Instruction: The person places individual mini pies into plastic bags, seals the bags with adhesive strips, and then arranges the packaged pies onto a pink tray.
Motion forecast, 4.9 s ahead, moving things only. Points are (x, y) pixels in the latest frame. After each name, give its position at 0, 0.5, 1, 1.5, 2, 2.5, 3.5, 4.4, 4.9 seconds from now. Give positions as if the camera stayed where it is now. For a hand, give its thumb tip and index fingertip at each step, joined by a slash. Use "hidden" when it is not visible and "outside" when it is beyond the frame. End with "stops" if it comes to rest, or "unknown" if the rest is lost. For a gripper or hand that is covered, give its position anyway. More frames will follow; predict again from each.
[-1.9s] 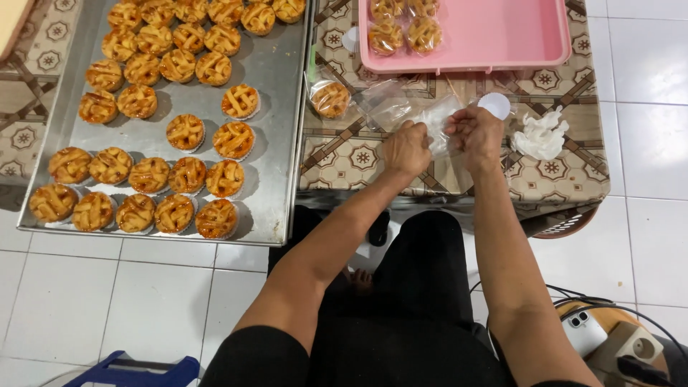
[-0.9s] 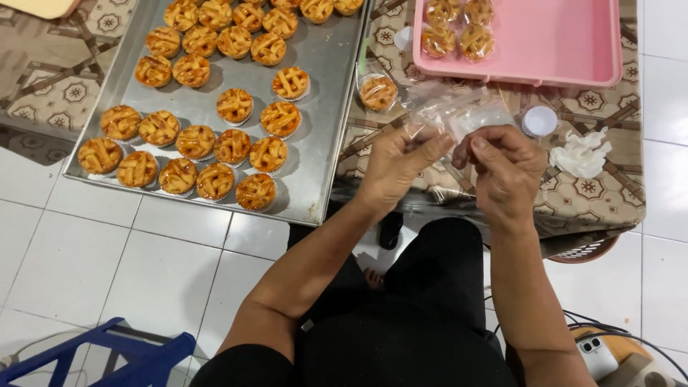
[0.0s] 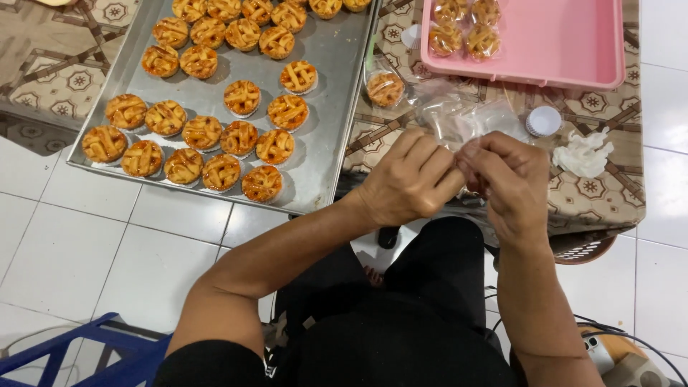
small clear plastic bag: (457, 161) (406, 163) (411, 161) (415, 174) (401, 183) (366, 166) (283, 182) (214, 188) (213, 188)
left hand: (460, 161)/(447, 172) (416, 145)/(415, 153) (416, 134)/(413, 162) (396, 136)/(409, 161) (376, 139)/(388, 127) (357, 137)/(350, 111) (241, 149)/(252, 136) (168, 171)/(189, 154) (171, 166)/(187, 154)
right hand: (466, 150)/(458, 159) (431, 172)/(419, 178) (429, 189)/(430, 179) (431, 184)/(427, 180) (404, 197)/(390, 179) (374, 204)/(365, 172) (340, 179)/(330, 155) (301, 79)/(306, 72) (303, 71)/(307, 63)

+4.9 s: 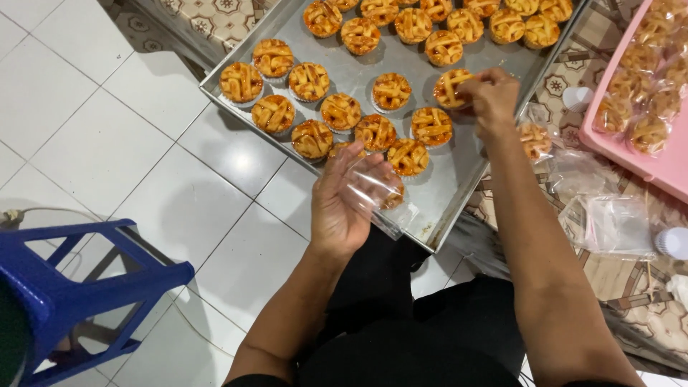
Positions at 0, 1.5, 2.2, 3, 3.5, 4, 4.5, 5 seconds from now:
mini lattice pie in a paper cup: (455, 89) (655, 366) (675, 343) (596, 324) (567, 314) (575, 313) (556, 307) (541, 298)
small clear plastic bag: (372, 193) (624, 306) (637, 316) (556, 303) (542, 305) (551, 316) (530, 316) (526, 309)
left hand: (343, 154)/(359, 147) (634, 260)/(629, 210) outside/(667, 250) (564, 320)/(566, 285) (534, 291)/(532, 292) (518, 287)/(554, 304) (534, 311)/(541, 301) (534, 279)/(538, 276)
right hand: (459, 90)/(469, 83) (632, 382)/(677, 382) (660, 353)/outside (592, 320)/(600, 289) (572, 309)/(575, 282) (593, 315)/(594, 280) (583, 311)/(567, 283) (565, 307)/(571, 292)

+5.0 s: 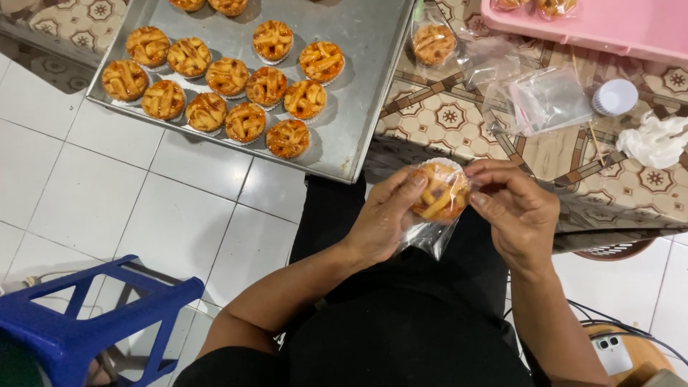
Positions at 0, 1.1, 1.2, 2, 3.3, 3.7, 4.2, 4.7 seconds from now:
mini lattice pie in a paper cup: (439, 190) (482, 256) (484, 256) (487, 259) (487, 265) (488, 267) (482, 276) (475, 287)
small clear plastic bag: (435, 207) (475, 267) (477, 268) (478, 270) (480, 275) (481, 276) (478, 277) (476, 280)
left hand: (428, 174)/(442, 172) (481, 239)/(480, 231) (485, 240)/(486, 235) (489, 238)/(488, 240) (490, 243)/(489, 246) (488, 243)/(488, 247) (489, 244)/(489, 249) (488, 250)/(484, 255)
right hand: (471, 193)/(475, 176) (503, 254)/(507, 254) (504, 254)/(508, 254) (504, 258)/(508, 254) (504, 260)/(505, 260) (508, 257)/(507, 258) (505, 256)/(502, 260) (504, 257)/(501, 260)

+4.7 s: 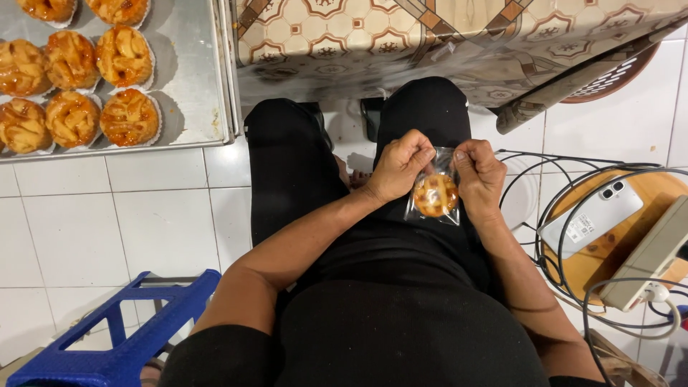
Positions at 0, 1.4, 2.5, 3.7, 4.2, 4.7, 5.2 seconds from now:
mini lattice pie in a paper cup: (435, 196) (452, 153) (449, 162) (436, 192) (440, 201) (418, 160) (457, 151)
small clear plastic bag: (434, 187) (455, 146) (459, 150) (440, 194) (443, 205) (428, 146) (464, 122)
thin adhesive backing strip: hidden hidden hidden hidden (454, 183) (553, 111) hidden
left hand: (435, 150)/(433, 157) (441, 176)/(444, 128) (438, 142)/(436, 130) (426, 174)/(436, 180) (441, 184)/(443, 193) (404, 141)/(410, 131) (460, 156)/(456, 131)
right hand: (459, 150)/(457, 155) (458, 172)/(464, 126) (450, 167)/(468, 154) (461, 169)/(455, 168) (466, 168)/(465, 179) (565, 102)/(572, 103) (457, 154)/(452, 129)

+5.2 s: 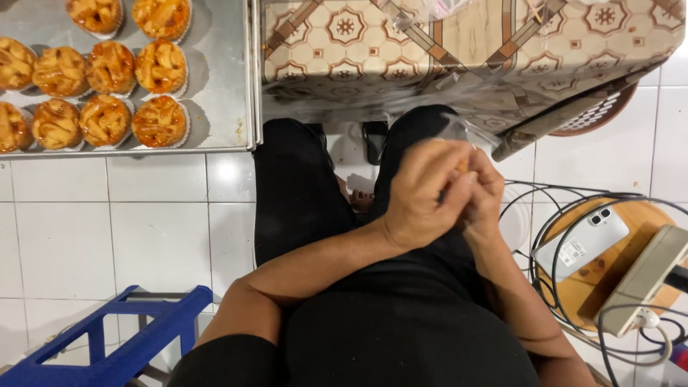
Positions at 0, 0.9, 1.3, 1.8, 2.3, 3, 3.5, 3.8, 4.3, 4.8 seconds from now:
mini lattice pie in a paper cup: (461, 166) (451, 181) (458, 170) (451, 174) (461, 168) (458, 173) (454, 175) stops
small clear plastic bag: (468, 140) (456, 175) (459, 170) (451, 172) (460, 166) (459, 170) (455, 174) stops
left hand: (465, 169)/(461, 146) (447, 155)/(449, 155) (446, 167)/(454, 170) (434, 178)/(437, 179) (446, 162)/(443, 168) (445, 158)/(437, 168) (437, 165)/(434, 163) (432, 171)/(436, 160) (435, 170)/(463, 159) (434, 171)/(453, 157)
right hand: (460, 169)/(455, 147) (475, 163)/(466, 161) (476, 175)/(472, 171) (472, 183)/(464, 192) (483, 169)/(474, 186) (478, 171)/(471, 189) (471, 178)/(464, 191) (475, 174)/(473, 188) (474, 177)/(474, 181) (466, 165)/(469, 176)

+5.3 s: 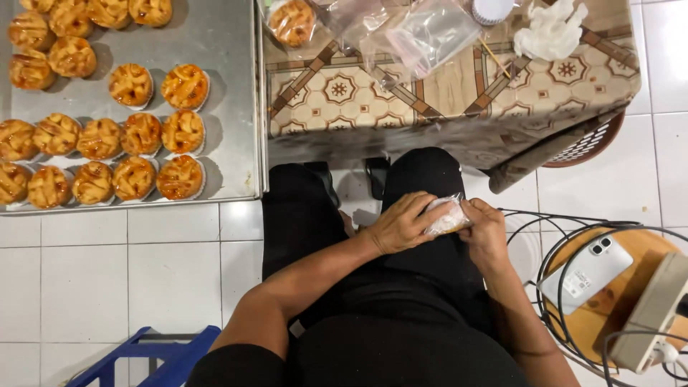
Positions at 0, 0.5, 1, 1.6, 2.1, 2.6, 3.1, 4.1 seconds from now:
mini lattice pie in a paper cup: (447, 216) (464, 206) (485, 233) (474, 240) (437, 137) outside outside outside
small clear plastic bag: (447, 214) (465, 199) (485, 231) (474, 237) (439, 134) outside outside outside
left hand: (441, 233)/(450, 202) (456, 226)/(452, 182) (475, 247)/(472, 195) (450, 262)/(436, 224) (435, 137)/(414, 120) outside outside (290, 215)/(284, 212)
right hand: (464, 199)/(463, 214) (523, 190)/(513, 171) (483, 249)/(494, 207) (482, 260)/(495, 218) (475, 132)/(471, 142) (452, 69)/(457, 59) (442, 95)/(454, 91) (596, 44)/(639, 19)

